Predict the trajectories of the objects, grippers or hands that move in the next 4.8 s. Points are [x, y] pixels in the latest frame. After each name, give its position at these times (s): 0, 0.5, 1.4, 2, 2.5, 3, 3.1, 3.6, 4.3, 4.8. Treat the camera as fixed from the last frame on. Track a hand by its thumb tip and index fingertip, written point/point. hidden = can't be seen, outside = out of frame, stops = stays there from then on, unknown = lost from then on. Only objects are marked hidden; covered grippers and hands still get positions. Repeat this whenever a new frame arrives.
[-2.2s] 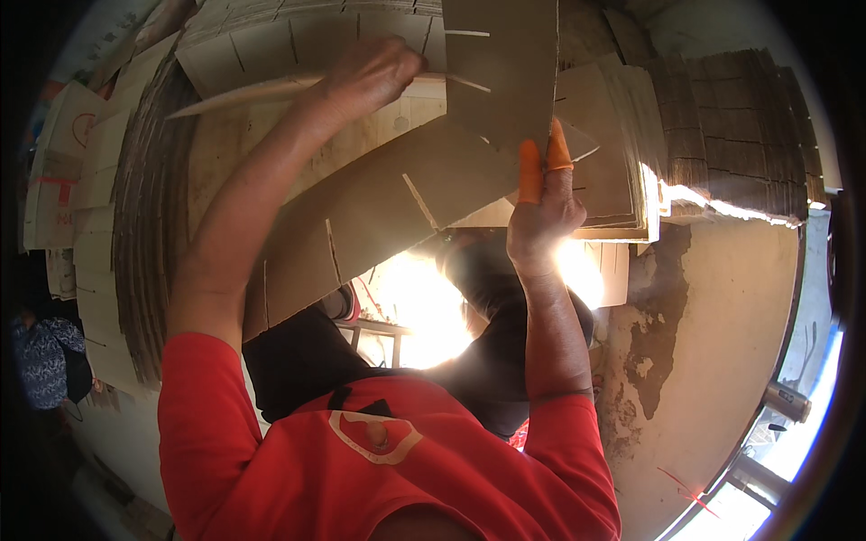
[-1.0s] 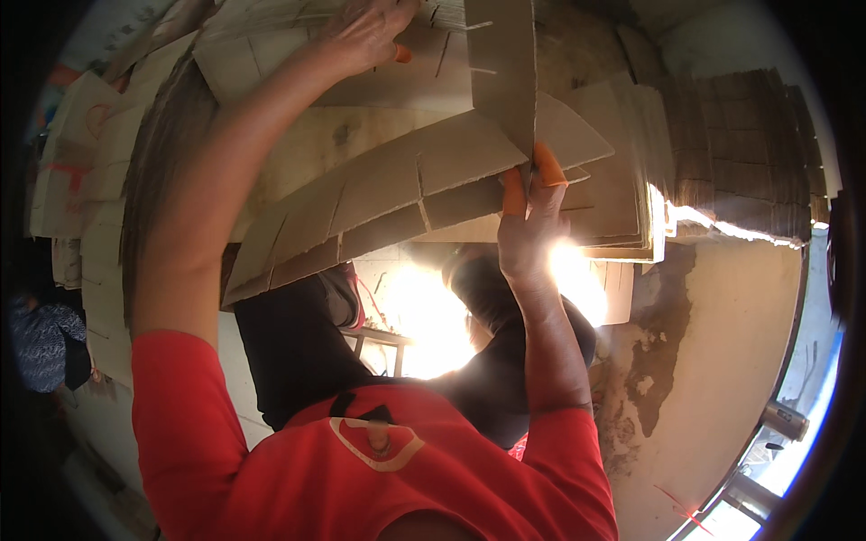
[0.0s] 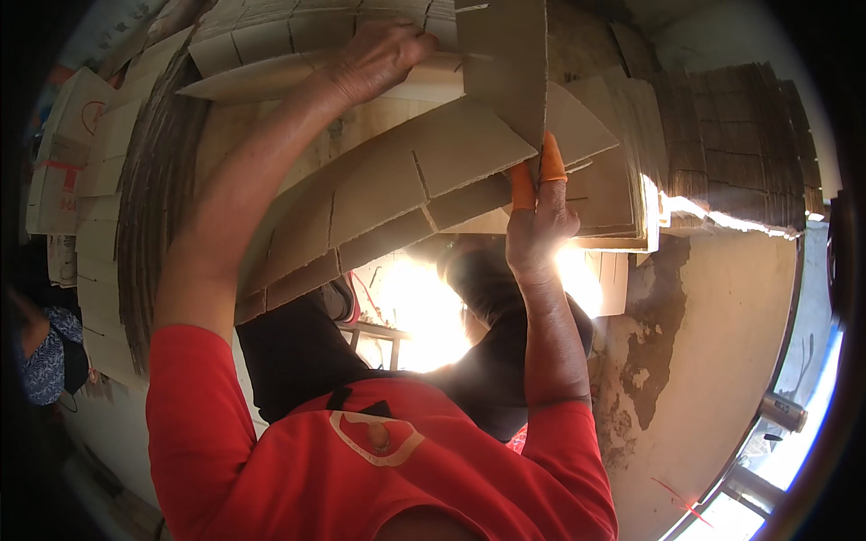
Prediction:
slotted cardboard divider grid: [447, 169] [445, 182] [434, 171] [426, 173] [428, 179] [427, 186] [428, 186] [429, 184] [399, 156] [409, 156]
long slotted cardboard strip: [413, 162] [418, 170] [413, 189] [400, 202] [403, 201] [403, 198] [403, 198] [403, 197] [398, 180] [404, 180]
long slotted cardboard strip: [359, 74] [362, 85] [407, 137] [392, 143] [398, 145] [398, 151] [398, 150] [397, 152] [396, 138] [392, 142]
long slotted cardboard strip: hidden hidden [359, 55] [345, 56] [346, 69] [346, 78] [346, 80] [349, 84] [381, 96] [373, 107]
left hand: [404, 50]/[420, 48] [430, 65]/[447, 64] [387, 31]/outside [377, 32]/[391, 19] [395, 47]/[410, 45] [401, 61]/[412, 56] [406, 61]/[416, 55] [406, 65]/[415, 58] [331, 156]/[329, 104] [280, 182]/[283, 145]
right hand: [519, 167]/[549, 132] [525, 175]/[555, 139] [508, 200]/[526, 166] [496, 205]/[517, 168] [497, 208]/[521, 166] [499, 209]/[519, 171] [500, 210]/[518, 171] [501, 210]/[517, 171] [518, 178]/[512, 168] [600, 161]/[619, 144]

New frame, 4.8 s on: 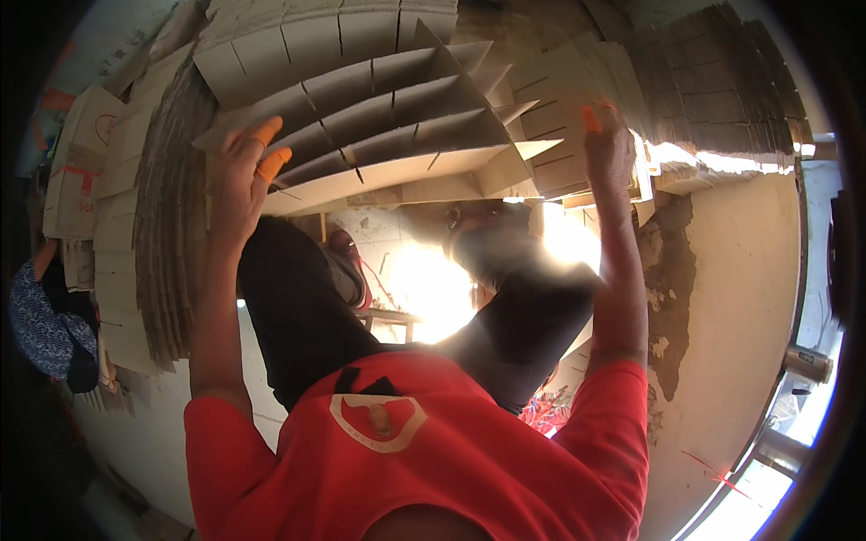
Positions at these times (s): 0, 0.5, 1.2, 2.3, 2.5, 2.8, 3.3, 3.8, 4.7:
slotted cardboard divider grid: [395, 124] [392, 126] [373, 132] [330, 139] [326, 137] [326, 136] [327, 135] [324, 138] [350, 127]
long slotted cardboard strip: [392, 146] [391, 147] [373, 132] [316, 154] [312, 155] [312, 156] [314, 155] [334, 145] [350, 148]
long slotted cardboard strip: [379, 114] [378, 108] [346, 106] [315, 111] [315, 111] [316, 112] [315, 113] [295, 114] [338, 112]
long slotted cardboard strip: [359, 85] [359, 80] [341, 72] [301, 83] [300, 83] [302, 84] [299, 87] [285, 88] [318, 77]
short slotted cardboard strip: [562, 122] [566, 120] [594, 68] [461, 80] [463, 75] [453, 75] [434, 68] [427, 58] [424, 79]
left hand: [282, 157]/[284, 124] [277, 128]/[282, 94] [478, 100]/[460, 60] [391, 166]/[381, 156] [392, 164]/[382, 155] [393, 163]/[386, 155] [397, 162]/[387, 157] [364, 84]/[352, 75] [340, 68]/[340, 54]
right hand: [579, 117]/[595, 99] [602, 144]/[619, 135] [661, 94]/[683, 60] [527, 90]/[533, 31] [528, 86]/[534, 35] [521, 82]/[526, 24] [504, 86]/[504, 29] [499, 95]/[502, 36] [498, 109]/[488, 52]

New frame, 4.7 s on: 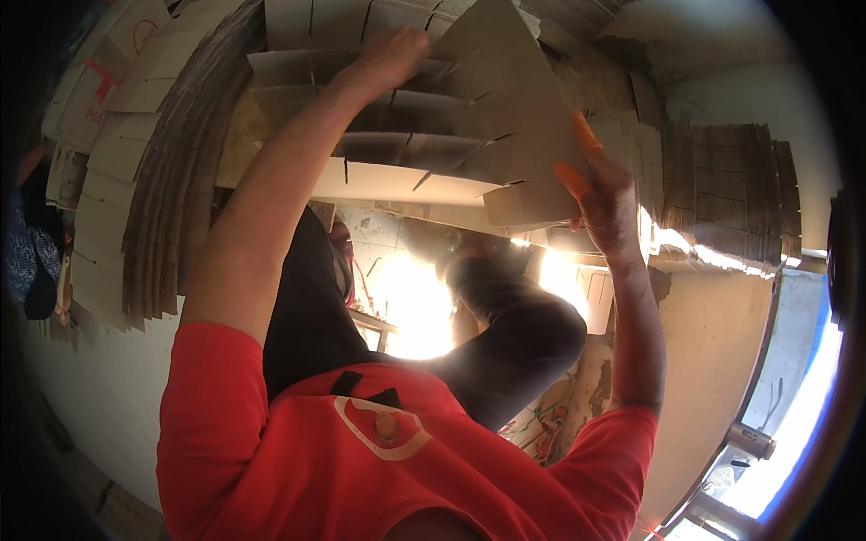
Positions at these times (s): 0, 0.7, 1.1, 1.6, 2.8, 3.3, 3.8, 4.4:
slotted cardboard divider grid: [399, 128] [412, 130] [454, 143] [422, 138] [365, 124] [379, 121] [381, 125] [386, 130]
long slotted cardboard strip: [392, 149] [403, 150] [449, 156] [420, 150] [373, 142] [374, 136] [382, 137] [390, 145]
long slotted cardboard strip: [392, 110] [408, 110] [443, 116] [416, 111] [356, 106] [360, 96] [366, 100] [373, 105]
long slotted cardboard strip: [386, 68] [412, 75] [439, 81] [408, 75] [346, 66] [348, 62] [350, 62] [360, 68]
short slotted cardboard strip: [511, 119] [477, 138] [490, 152] [488, 146] hidden [478, 133] stops
short slotted cardboard strip: [602, 182] [602, 182] [602, 182] [654, 145] [459, 107] [420, 113] [409, 113] [414, 121]
left hand: [410, 68]/[417, 54] [412, 61]/[422, 39] [344, 131]/[349, 92] [359, 167]/[354, 132] [375, 171]/[379, 164] [377, 166]/[378, 161] [377, 162]/[381, 152] [374, 168]/[374, 158]
right hand: [565, 170]/[573, 117] [503, 183]/[500, 157] [608, 221]/[631, 208] [661, 198]/[681, 194] [521, 120]/[523, 57] [453, 138]/[448, 104] [421, 137]/[417, 108] [447, 148]/[436, 88]

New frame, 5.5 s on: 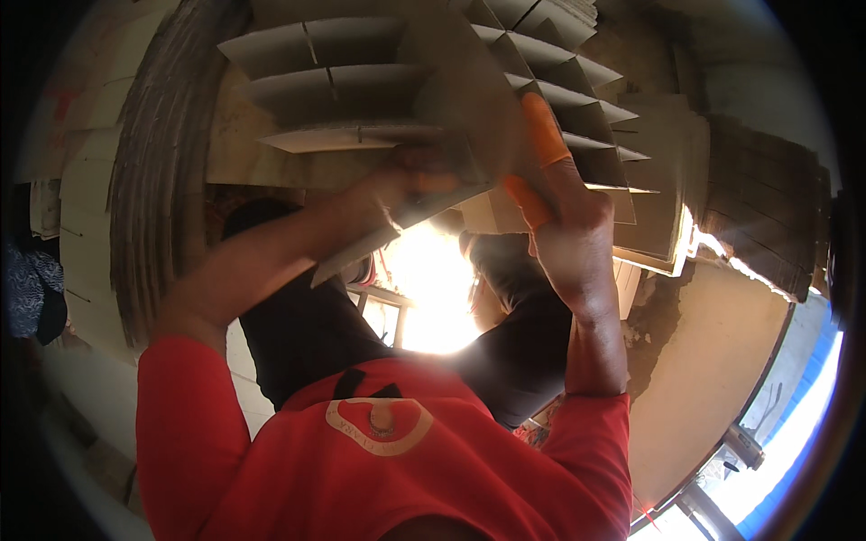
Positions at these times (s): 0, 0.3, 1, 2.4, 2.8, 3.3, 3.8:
slotted cardboard divider grid: [433, 95] [435, 98] [437, 103] [456, 117] [463, 104] [503, 111] [480, 108]
long slotted cardboard strip: [392, 135] [388, 145] [390, 145] [445, 120] [450, 112] [486, 121] [475, 119]
long slotted cardboard strip: [386, 91] [383, 97] [385, 100] [440, 74] [452, 68] [489, 75] [473, 68]
long slotted cardboard strip: [372, 41] [366, 46] [375, 50] [427, 29] [441, 25] [483, 33] [471, 28]
short slotted cardboard strip: [534, 84] [529, 86] [534, 87] [555, 130] [556, 123] [562, 129] [560, 130]
short slotted cardboard strip: [460, 122] [463, 124] [471, 137] [467, 108] [480, 117] stops
left hand: [462, 170]/[472, 151] [448, 173]/[457, 156] [437, 157]/[458, 150] [350, 162]/[350, 131] [361, 159]/[366, 135] [342, 94]/[348, 64] [292, 113]/[282, 76]
right hand: [518, 191]/[531, 119] [513, 201]/[527, 132] [508, 203]/[535, 134] [494, 180]/[515, 172] [462, 184]/[473, 174] [663, 212]/[689, 206] [670, 211]/[679, 217]

